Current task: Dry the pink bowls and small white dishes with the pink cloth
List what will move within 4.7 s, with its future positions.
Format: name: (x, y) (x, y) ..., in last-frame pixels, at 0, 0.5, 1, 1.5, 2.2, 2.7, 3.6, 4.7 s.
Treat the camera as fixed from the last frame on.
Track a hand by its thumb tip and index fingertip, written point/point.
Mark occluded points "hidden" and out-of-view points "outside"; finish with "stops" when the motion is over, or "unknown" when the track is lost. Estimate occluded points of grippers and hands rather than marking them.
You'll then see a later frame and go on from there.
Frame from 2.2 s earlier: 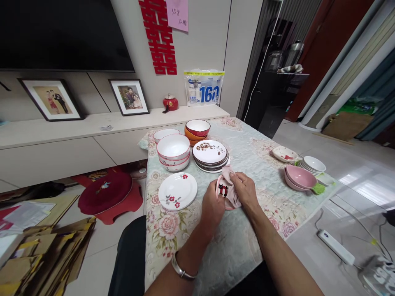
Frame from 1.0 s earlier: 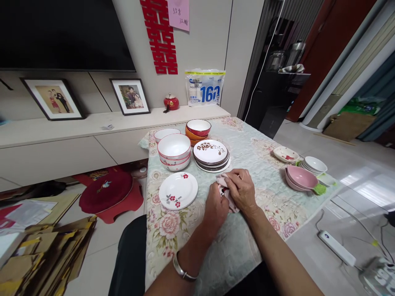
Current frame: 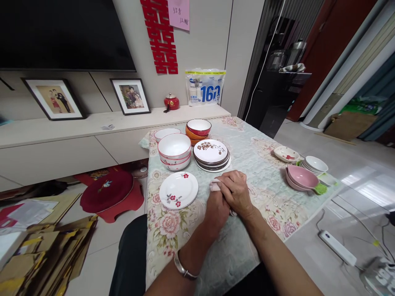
small pink square dish with cat picture: (221, 190) (225, 189) (225, 188) (226, 184) (225, 184) (226, 184) (223, 186) (228, 182)
pink cloth: (222, 190) (233, 196) (233, 198) (234, 192) (236, 193) (248, 189) (227, 171) (243, 180)
left hand: (227, 195)/(229, 183) (223, 187)/(222, 178) (225, 196)/(226, 178) (238, 208)/(233, 186) (226, 200)/(228, 197) (228, 194)/(229, 197) (225, 183)/(226, 181) (229, 191)/(227, 188)
right hand: (220, 181)/(215, 179) (235, 173)/(231, 176) (229, 176)/(223, 172) (237, 172)/(236, 182) (241, 176)/(236, 173) (246, 184)/(247, 175) (224, 170)/(221, 168) (237, 164)/(231, 166)

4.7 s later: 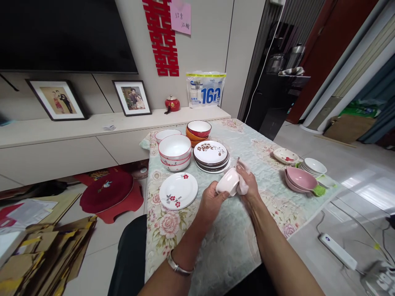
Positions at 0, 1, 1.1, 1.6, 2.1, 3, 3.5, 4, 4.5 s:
small pink square dish with cat picture: (227, 183) (219, 187) (221, 186) (224, 184) (219, 186) (219, 186) (224, 187) (222, 186) (222, 185)
pink cloth: (242, 181) (225, 184) (229, 182) (236, 182) (224, 183) (226, 183) (236, 185) (231, 183) (230, 182)
left hand: (228, 191)/(226, 189) (225, 186)/(223, 182) (225, 187)/(224, 183) (228, 192)/(224, 180) (227, 192)/(224, 180) (228, 189)/(225, 177) (230, 190)/(227, 181) (231, 194)/(230, 182) (231, 194)/(229, 184)
right hand: (236, 165)/(230, 167) (225, 177)/(220, 177) (227, 173)/(224, 171) (233, 169)/(232, 166) (224, 179)/(218, 173) (227, 179)/(221, 173) (230, 170)/(226, 170) (230, 175)/(226, 170) (229, 176)/(223, 169)

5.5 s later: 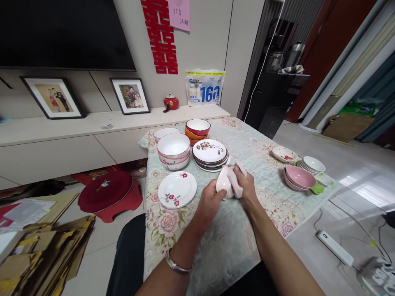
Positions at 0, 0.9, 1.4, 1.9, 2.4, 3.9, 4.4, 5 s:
small pink square dish with cat picture: (224, 183) (219, 187) (226, 182) (218, 191) (222, 187) (225, 186) (221, 183) (221, 181)
pink cloth: (235, 181) (224, 188) (239, 180) (222, 186) (228, 184) (233, 183) (227, 184) (227, 184)
left hand: (229, 191)/(228, 184) (227, 189)/(226, 187) (227, 192)/(227, 184) (229, 192)/(227, 187) (229, 193)/(229, 189) (228, 195)/(230, 193) (226, 194)/(228, 189) (229, 191)/(228, 182)
right hand: (234, 168)/(230, 167) (222, 180)/(217, 171) (237, 164)/(232, 166) (222, 183)/(216, 171) (228, 176)/(223, 167) (232, 169)/(225, 167) (228, 175)/(222, 166) (229, 170)/(223, 164)

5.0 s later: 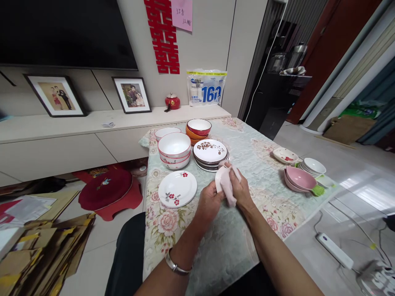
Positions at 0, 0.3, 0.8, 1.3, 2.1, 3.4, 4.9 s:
left hand: (229, 191)/(229, 182) (225, 188)/(223, 176) (229, 190)/(227, 178) (227, 189)/(226, 177) (225, 188)/(223, 176) (226, 189)/(224, 178) (229, 189)/(226, 178)

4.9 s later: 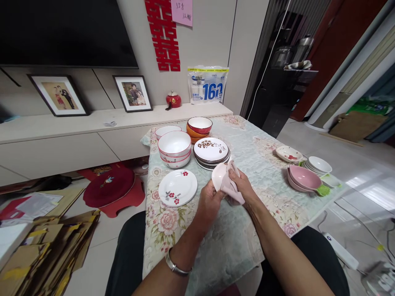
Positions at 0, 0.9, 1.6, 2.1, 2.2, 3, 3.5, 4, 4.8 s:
small pink square dish with cat picture: (220, 177) (225, 181) (229, 184) (230, 182) (228, 183) (219, 186) (218, 185) (220, 184) (224, 186)
pink cloth: (232, 184) (231, 185) (244, 189) (247, 195) (245, 195) (241, 183) (238, 182) (245, 175) (234, 185)
left hand: (229, 189)/(227, 177) (226, 191)/(230, 192) (229, 195)/(232, 198) (232, 195)/(226, 177) (228, 191)/(226, 179) (217, 196)/(212, 179) (218, 195)/(215, 174) (218, 195)/(213, 175) (223, 188)/(223, 174)
right hand: (228, 170)/(224, 169) (234, 172)/(228, 160) (235, 177)/(231, 166) (235, 176)/(234, 166) (235, 175)/(234, 166) (249, 164)/(240, 164) (240, 172)/(237, 166) (254, 167)/(249, 163) (232, 182)/(230, 163)

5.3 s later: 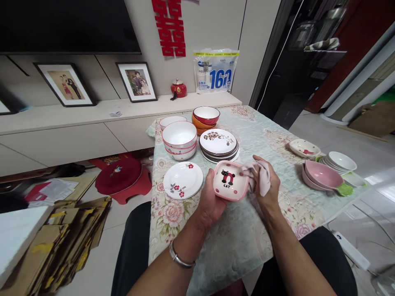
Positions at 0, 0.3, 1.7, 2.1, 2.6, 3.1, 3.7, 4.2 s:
pink cloth: (260, 176) (252, 180) (248, 182) (248, 182) (249, 178) (248, 173) (248, 190) (249, 175)
right hand: (252, 168)/(251, 157) (247, 175)/(240, 167) (242, 179)/(233, 169) (242, 179)/(233, 170) (243, 175)/(237, 165) (240, 181)/(234, 172) (238, 177)/(235, 166) (250, 169)/(245, 163)

